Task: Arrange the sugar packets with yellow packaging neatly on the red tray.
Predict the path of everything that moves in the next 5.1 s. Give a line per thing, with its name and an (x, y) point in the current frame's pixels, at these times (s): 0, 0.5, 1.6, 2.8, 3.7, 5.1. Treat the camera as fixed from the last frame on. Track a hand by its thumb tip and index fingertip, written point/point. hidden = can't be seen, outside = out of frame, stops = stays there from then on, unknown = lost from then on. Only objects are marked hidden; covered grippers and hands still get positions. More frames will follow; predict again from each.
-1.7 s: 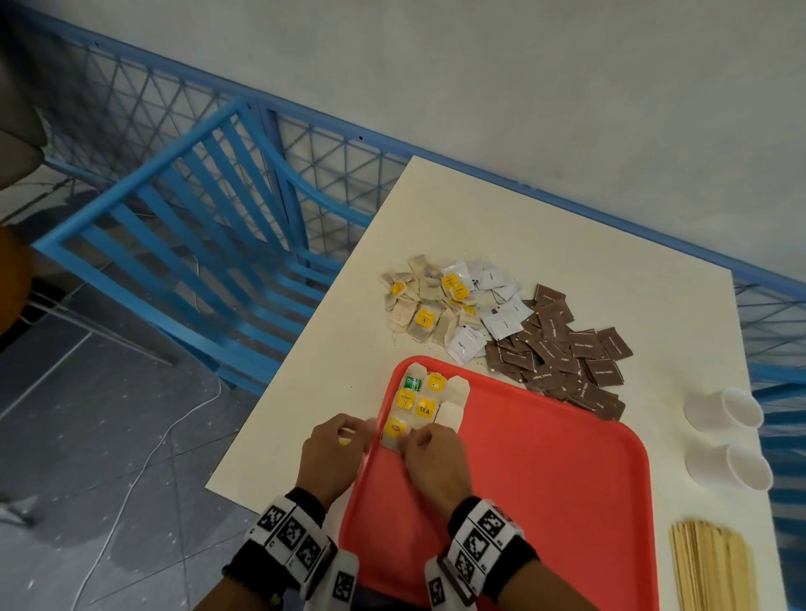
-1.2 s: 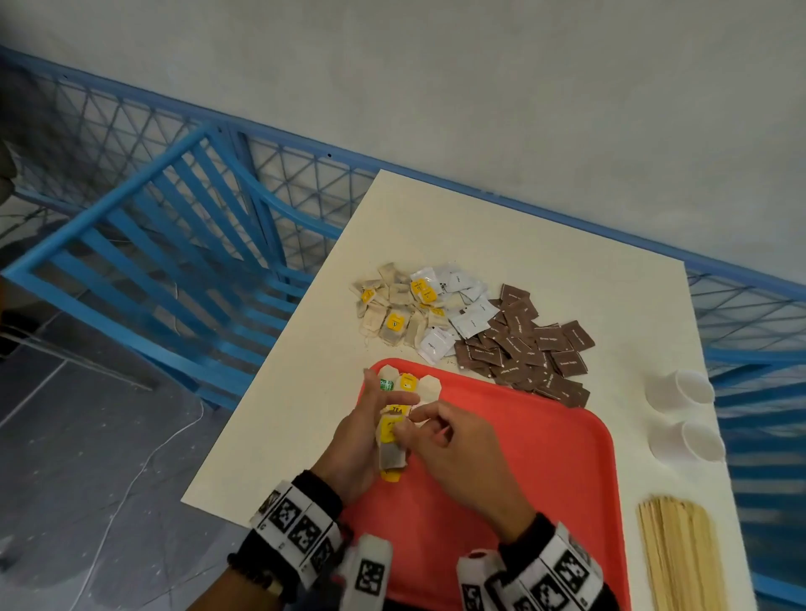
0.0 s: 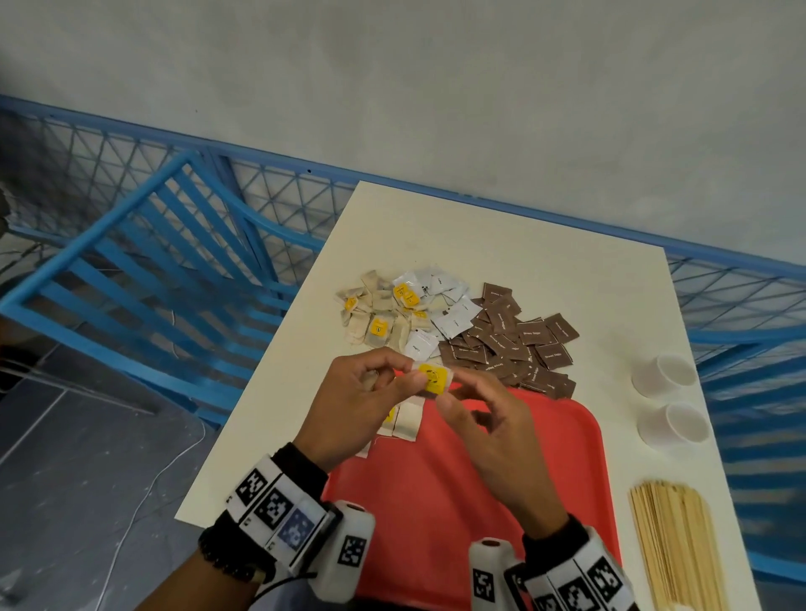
tea bag with yellow tag: (432, 379) (404, 435) (380, 434) stops
tea bag with yellow tag and loose string: hidden hidden (328, 437) (421, 455) (398, 462) (383, 466)
left hand: (424, 372)/(420, 377) (362, 417)/(360, 422) (317, 379)/(356, 395) (438, 458)/(446, 458) (416, 476)/(415, 470) (385, 464)/(395, 444)
right hand: (444, 399)/(436, 378) (408, 442)/(416, 457) (407, 429)/(408, 428) (514, 361)/(503, 367) (507, 362)/(486, 371) (389, 469)/(389, 469)

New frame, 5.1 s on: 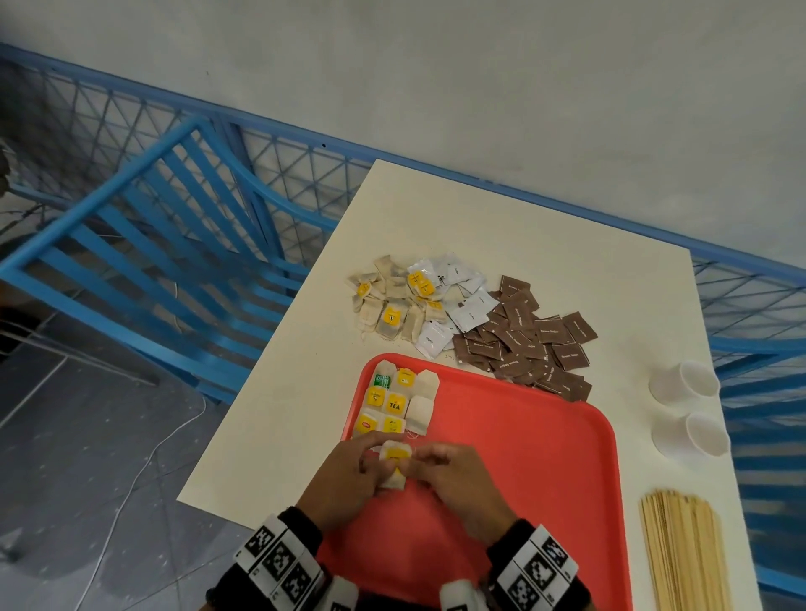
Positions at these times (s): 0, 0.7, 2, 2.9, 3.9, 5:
tea bag with yellow tag and loose string: (394, 462) (415, 442) (420, 467) (417, 461) (409, 442) (408, 436)
left hand: (397, 460)/(407, 439) (387, 450)/(389, 433) (432, 463)/(437, 490) (411, 447)/(407, 451) (383, 478)/(383, 468) (364, 388)/(363, 396)
right hand: (401, 465)/(401, 465) (418, 437)/(423, 449) (505, 428)/(500, 428) (429, 459)/(417, 461) (416, 448)/(423, 456) (418, 312)/(420, 312)

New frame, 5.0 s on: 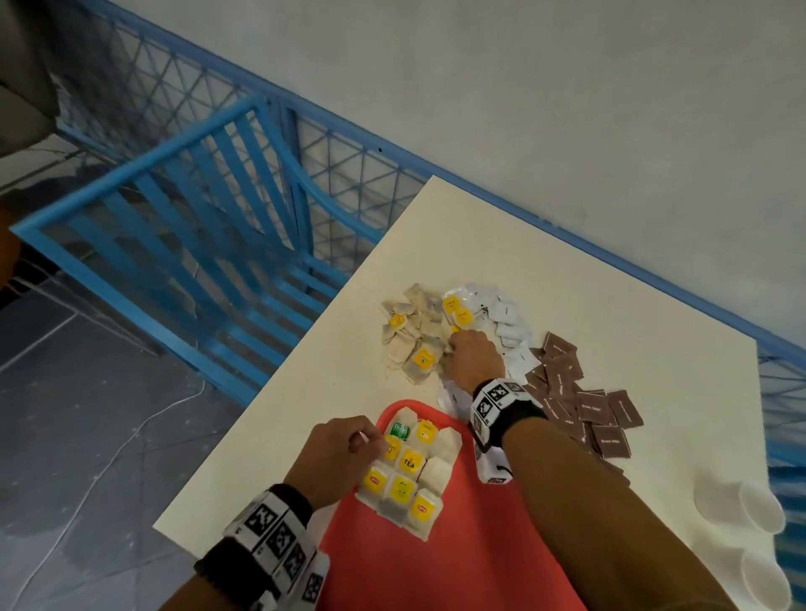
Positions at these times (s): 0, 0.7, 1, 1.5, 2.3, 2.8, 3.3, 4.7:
bunch of tea bags: hidden hidden hidden hidden (368, 420) (405, 413) (336, 372) (452, 505)
left hand: (381, 441)/(379, 451) (427, 369)/(457, 403) (457, 381)/(457, 390) (462, 363)/(455, 400) (387, 393)/(394, 409) (407, 365)/(445, 383) (367, 371)/(366, 386) (509, 510)/(470, 554)
right hand: (451, 357)/(453, 356) (491, 404)/(485, 397) (491, 397)/(487, 388) (517, 409)/(514, 400) (480, 342)/(480, 348) (431, 391)/(435, 395) (407, 362)/(440, 342) (456, 594)/(449, 565)

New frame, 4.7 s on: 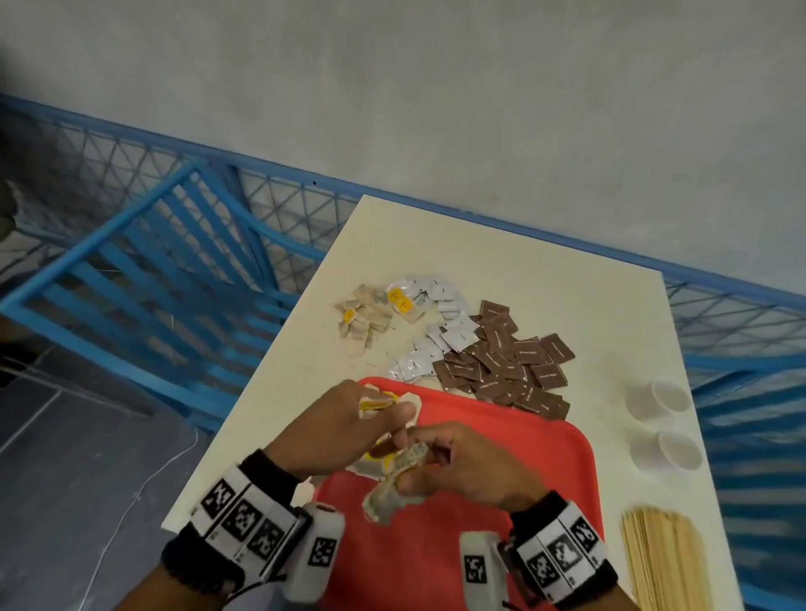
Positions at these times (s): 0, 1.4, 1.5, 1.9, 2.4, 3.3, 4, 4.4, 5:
bunch of tea bags: (375, 407) (369, 482) (366, 466) (350, 394) (344, 392) (289, 473) (305, 472) (353, 458) (368, 453)
tea bag with yellow tag: hidden (371, 447) (397, 421) (398, 395) (388, 389) (341, 475) stops
left hand: (414, 398)/(398, 442) (401, 422)/(407, 416) (396, 427)/(397, 413) (396, 402)/(394, 399) (388, 401)/(385, 409) (313, 479)/(307, 490) (308, 424)/(330, 449) (365, 402)/(387, 416) (394, 425)/(393, 420)
right hand: (400, 482)/(394, 465) (369, 446)/(386, 446) (403, 416)/(412, 413) (394, 393)/(396, 372) (391, 388)/(387, 387) (343, 476)/(354, 461) (355, 478)/(359, 494) (373, 432)/(387, 430) (424, 403)/(417, 423)

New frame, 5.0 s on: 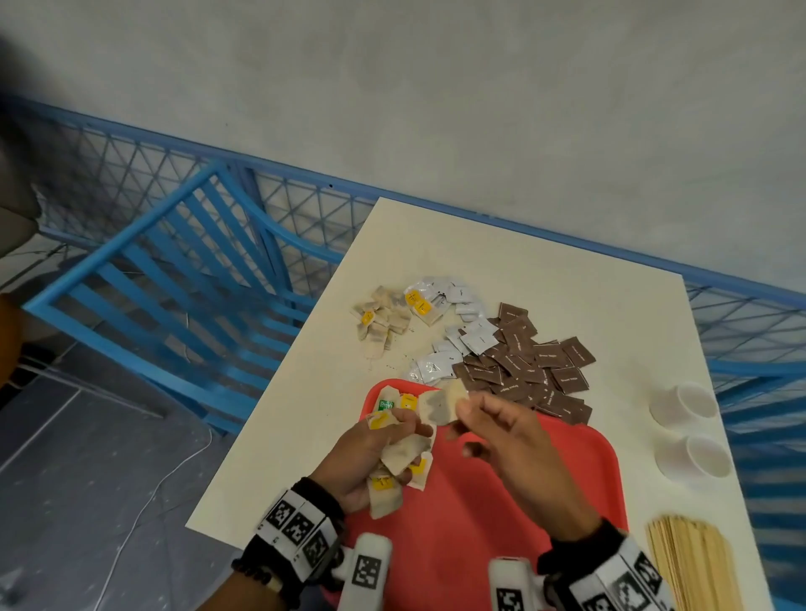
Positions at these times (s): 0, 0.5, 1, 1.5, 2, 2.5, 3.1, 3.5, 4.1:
bunch of tea bags: (395, 455) (400, 416) (392, 400) (393, 390) (394, 383) (391, 394) (337, 478) (340, 476) (344, 472)
tea bag with yellow tag: (442, 403) (452, 397) (433, 406) (444, 401) (444, 402) (447, 388) (392, 487) stops
left hand: (421, 427)/(420, 422) (436, 393)/(427, 412) (428, 396)/(417, 421) (442, 394)/(433, 402) (439, 388)/(434, 393) (441, 393)/(437, 390) (355, 484)/(353, 480) (357, 479)/(358, 481) (363, 410)/(384, 428)
right hand: (455, 405)/(447, 425) (467, 407)/(449, 416) (434, 416)/(431, 408) (448, 413)/(456, 386) (460, 411)/(453, 398) (454, 403)/(448, 402) (394, 498)/(410, 508) (396, 486)/(409, 490) (411, 452)/(413, 458)

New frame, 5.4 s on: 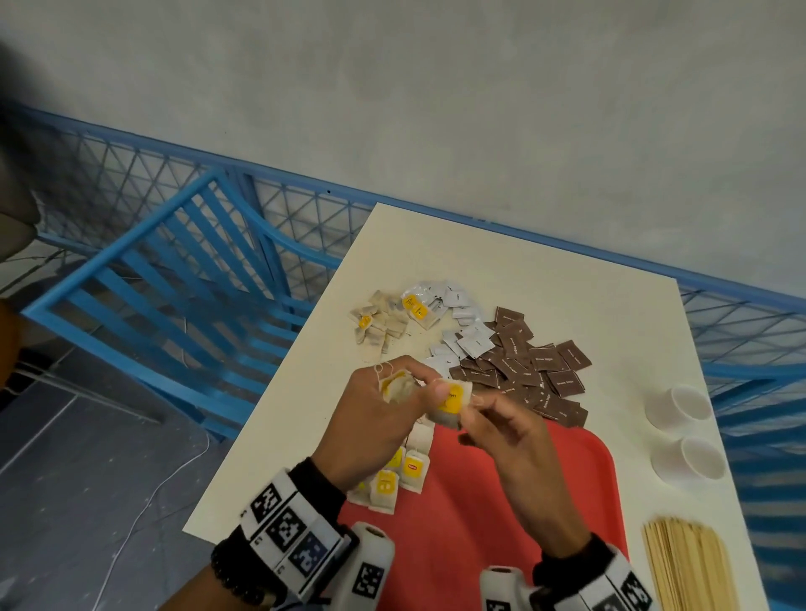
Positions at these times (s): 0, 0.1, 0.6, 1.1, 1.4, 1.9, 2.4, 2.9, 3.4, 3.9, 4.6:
bunch of tea bags: (397, 387) (390, 387) (361, 451) (373, 493) (364, 484) (384, 446) (387, 439) (380, 413) (378, 414) (357, 425) (302, 505)
tea bag with yellow tag: (448, 402) (440, 408) (426, 480) (407, 496) (405, 496) (404, 495) (404, 495) (404, 495) (404, 495) (404, 495) hidden
tea bag with yellow tag: hidden hidden hidden hidden hidden (384, 481) (390, 467) (444, 411) (420, 429) (400, 430) (358, 507)
left hand: (447, 384)/(441, 392) (439, 386)/(435, 392) (389, 459)/(386, 461) (376, 495)/(384, 485) (391, 485)/(386, 488) (392, 399)/(412, 411) (391, 403)/(404, 413) (430, 409)/(415, 422) (424, 407)/(406, 441) (397, 427)/(386, 440) (335, 510)/(320, 520)
right hand: (463, 409)/(455, 419) (472, 424)/(458, 423) (428, 482)/(438, 498) (407, 504)/(432, 492) (409, 497)/(431, 491) (408, 464)/(403, 447) (412, 478)/(401, 462) (452, 422)/(443, 418) (422, 439)/(418, 423) (404, 443)/(403, 436) (364, 515)/(373, 519)

